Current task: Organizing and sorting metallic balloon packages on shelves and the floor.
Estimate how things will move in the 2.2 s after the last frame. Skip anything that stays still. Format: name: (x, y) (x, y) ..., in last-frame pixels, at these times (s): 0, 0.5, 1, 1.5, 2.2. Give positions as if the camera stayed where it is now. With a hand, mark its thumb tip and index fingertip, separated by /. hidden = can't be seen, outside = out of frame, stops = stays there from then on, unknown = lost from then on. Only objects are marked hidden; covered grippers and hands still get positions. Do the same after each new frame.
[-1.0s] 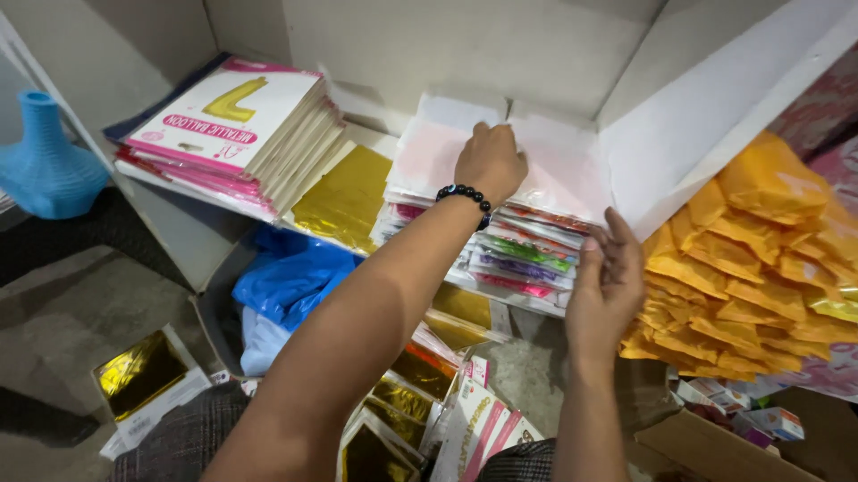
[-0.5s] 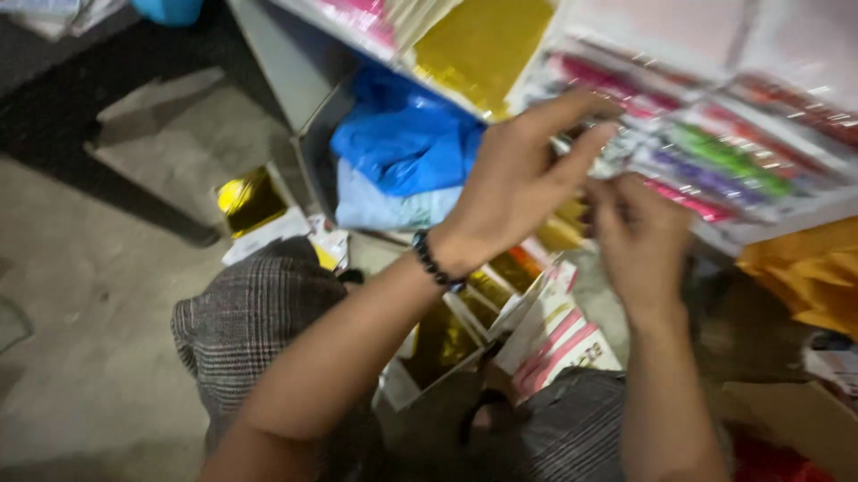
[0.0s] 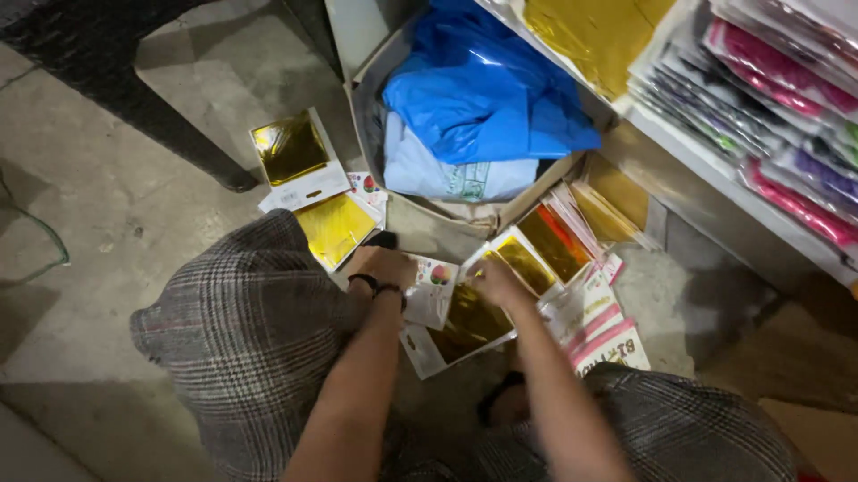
white balloon packet with colorful printed header: (428, 291) (429, 286) (560, 223) (642, 133) (651, 127)
left hand: (412, 261)/(410, 261) (420, 287)/(417, 280) (503, 236)/(513, 199) (613, 124)/(603, 127) (618, 106)/(604, 93)
right hand: (471, 280)/(470, 277) (449, 286)/(452, 275) (581, 201)/(578, 203) (693, 180)/(686, 182) (724, 177)/(764, 134)

